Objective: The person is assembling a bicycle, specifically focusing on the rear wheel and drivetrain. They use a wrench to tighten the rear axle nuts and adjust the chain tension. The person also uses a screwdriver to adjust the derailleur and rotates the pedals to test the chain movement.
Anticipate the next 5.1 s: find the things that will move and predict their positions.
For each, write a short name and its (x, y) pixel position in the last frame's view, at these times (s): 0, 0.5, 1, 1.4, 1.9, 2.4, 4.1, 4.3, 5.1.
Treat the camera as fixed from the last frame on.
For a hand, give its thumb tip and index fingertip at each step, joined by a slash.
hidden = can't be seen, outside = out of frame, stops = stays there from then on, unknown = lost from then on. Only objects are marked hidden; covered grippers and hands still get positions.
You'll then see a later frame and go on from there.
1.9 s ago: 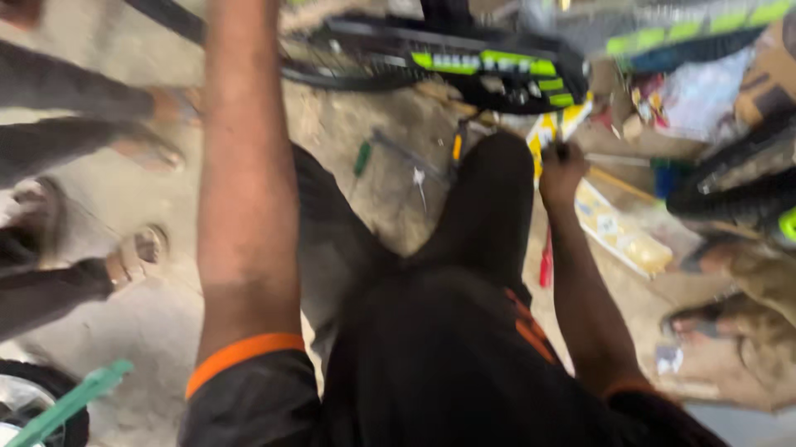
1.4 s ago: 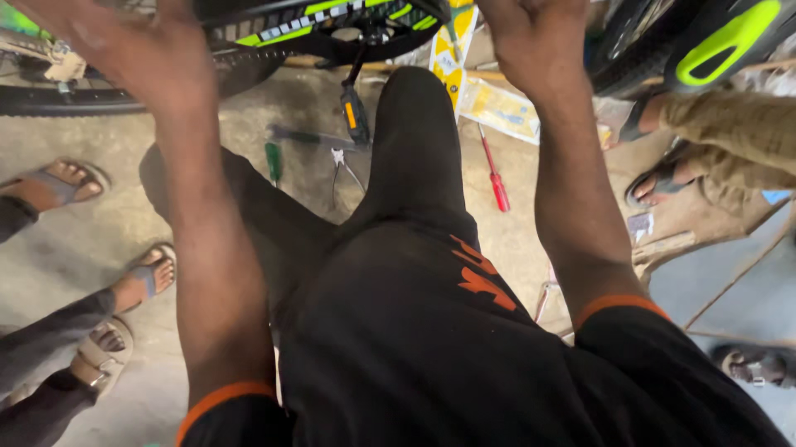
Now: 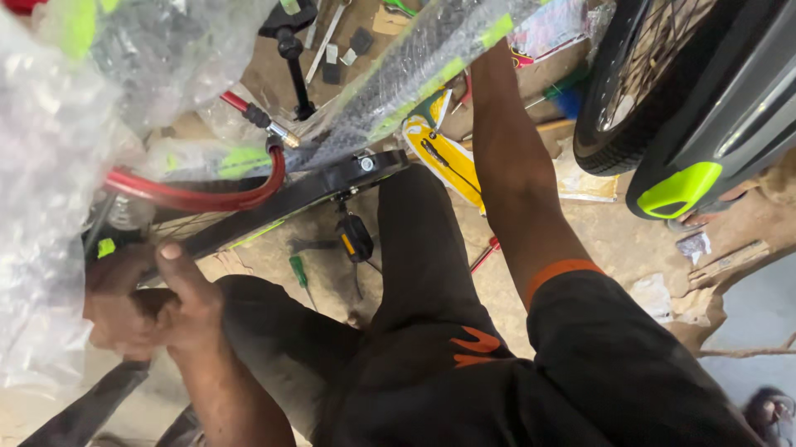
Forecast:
round blue plastic stool: hidden (349, 59) (349, 59) (349, 59) (349, 59) (472, 111) (436, 376) stops
long yellow packet with black picture: (445, 161) (445, 161) (445, 161) (445, 161) (445, 161) (445, 161) (445, 161) (445, 161) (625, 132)
left hand: (157, 243)/(153, 254) (159, 241)/(139, 233) (168, 239)/(166, 220) (173, 229)/(175, 214) (145, 259)/(136, 247) (135, 235)/(136, 226) (155, 283)/(131, 270) unknown
right hand: (456, 16)/outside (491, 61)/(508, 40) (486, 56)/(500, 36) (459, 95)/(465, 77) (468, 51)/(486, 46) (437, 117)/(453, 109) (539, 272)/(543, 269) (523, 256)/(524, 251) (487, 263)/(485, 259)

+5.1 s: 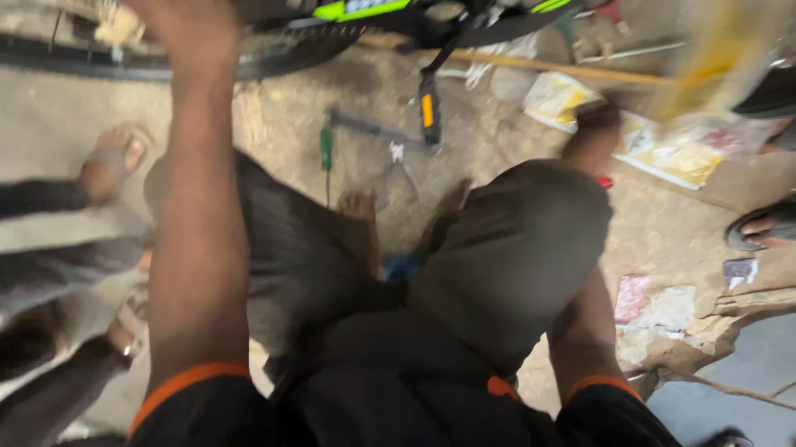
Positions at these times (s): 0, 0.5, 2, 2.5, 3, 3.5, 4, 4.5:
long yellow packet with black picture: (709, 62) (509, 63) (509, 63) (509, 63) (509, 63) (509, 63) (509, 121) (573, 207)
metal pliers: (398, 169) (398, 169) (486, 144) (445, 140) (418, 180) stops
crumpled pale blue and pink bag: hidden hidden hidden hidden hidden outside (579, 33) (546, 131)
right hand: (489, 189)/(488, 188) (480, 183)/(477, 181) (504, 156)/(497, 155) (470, 158)/(464, 151) (472, 149)/(477, 140) (541, 16)/outside (435, 115)/(433, 100) (498, 185)/(507, 153)

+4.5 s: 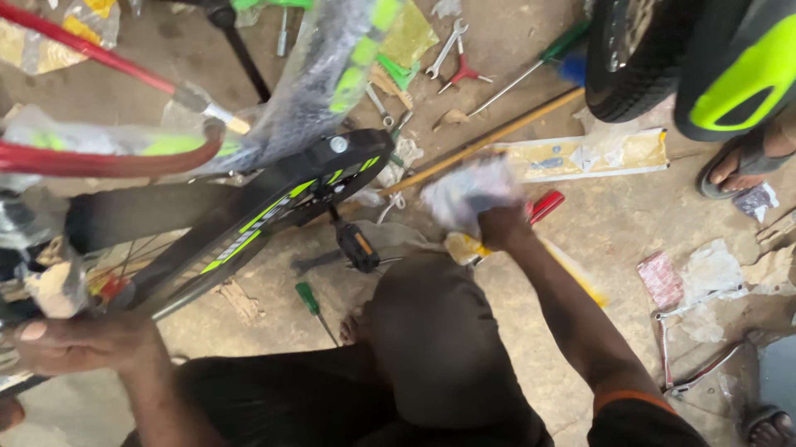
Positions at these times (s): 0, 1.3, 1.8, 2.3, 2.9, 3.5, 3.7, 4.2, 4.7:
three-way metal socket wrench: hidden (288, 11) (288, 11) (423, 157) outside outside outside outside outside
long yellow packet with black picture: (541, 255) (581, 217) stops
crumpled pale blue and pink bag: (473, 192) (512, 114) stops
right hand: (469, 254)/(460, 217) (358, 103)/(359, 96) (335, 33)/(332, 14) (434, 154)/(441, 160) outside outside outside outside/(144, 438) outside

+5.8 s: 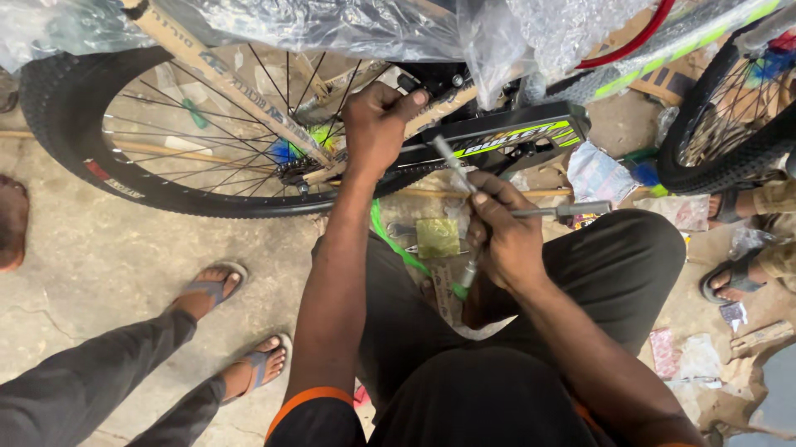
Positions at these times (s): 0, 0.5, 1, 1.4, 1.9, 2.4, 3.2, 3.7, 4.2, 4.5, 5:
three-way metal socket wrench: (495, 211) (458, 193) (439, 176) (453, 189) (458, 183) (461, 188) (445, 173) (468, 206) (475, 176) (473, 182) (465, 180)
left hand: (421, 96)/(404, 114) (392, 66)/(406, 87) (385, 50)/(396, 64) (414, 71)/(429, 63) (417, 77)/(431, 69) (399, 66)/(416, 76) unknown
right hand: (479, 198)/(470, 181) (450, 177)/(443, 150) (430, 151)/(424, 122) (438, 158)/(431, 138) (455, 166)/(444, 134) (450, 175)/(441, 140) (424, 158)/(427, 124) (448, 204)/(428, 166) (459, 184)/(451, 161) (460, 174)/(451, 140) (446, 166)/(444, 138)

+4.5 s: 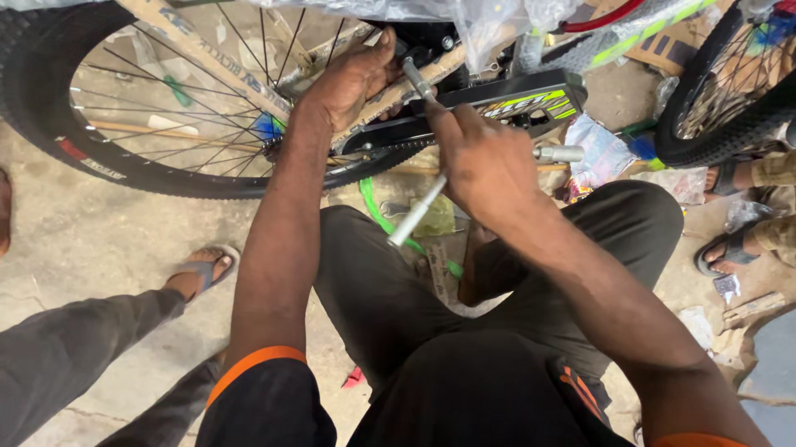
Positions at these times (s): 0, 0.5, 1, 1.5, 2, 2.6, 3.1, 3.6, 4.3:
three-way metal socket wrench: (463, 149) (453, 145) (459, 141) (450, 151) (465, 142) (493, 190) (507, 190) (462, 153) (450, 154)
left hand: (392, 40)/(394, 51) (390, 37)/(401, 44) (389, 32)/(415, 41) (396, 41)/(407, 43) (394, 34)/(390, 56) (427, 58)/(407, 76) (413, 65)/(394, 81) (379, 29)/(395, 46) (388, 31)/(383, 57)
right hand: (449, 142)/(439, 105) (434, 132)/(431, 101) (446, 140)/(446, 118) (437, 132)/(438, 97) (464, 104)/(439, 86) (480, 170)/(474, 163) (492, 173)/(487, 159) (446, 133)/(440, 112) (434, 134)/(430, 107)

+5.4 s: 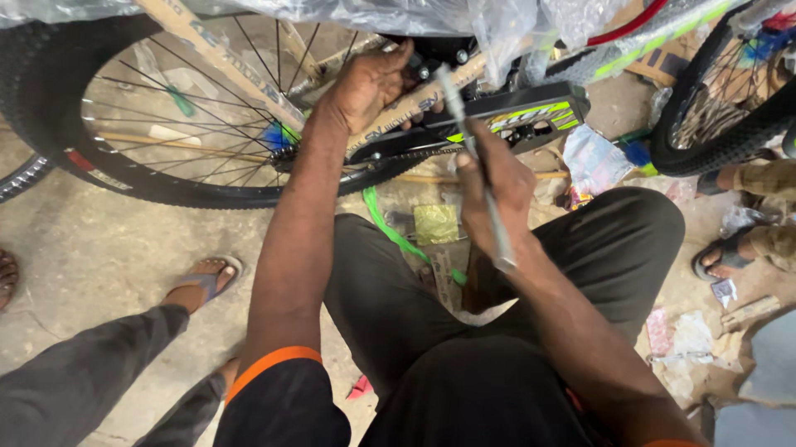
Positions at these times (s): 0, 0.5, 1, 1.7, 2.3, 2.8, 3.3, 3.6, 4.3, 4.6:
three-way metal socket wrench: (479, 161) (482, 155) (471, 153) (480, 168) (460, 219) (444, 225) (428, 233) (414, 239) stops
small silver spanner: hidden hidden hidden hidden (254, 309) (274, 315) (408, 171) (438, 174) (416, 63) (421, 55)
left hand: (407, 42)/(398, 66) (402, 44)/(424, 70) (403, 50)/(406, 73) (405, 49)/(421, 72) (270, 262)/(266, 260) (291, 309)/(289, 319) (414, 202)/(403, 196) (402, 162)/(393, 157) (393, 30)/(401, 49) (393, 34)/(408, 40)
right hand: (468, 152)/(477, 117) (464, 156)/(473, 125) (457, 155)/(450, 121) (494, 125)/(460, 121) (447, 219)/(444, 210) (446, 225)/(449, 215) (414, 188)/(407, 177) (444, 168)/(439, 170) (442, 61)/(449, 56) (441, 67)/(454, 62)

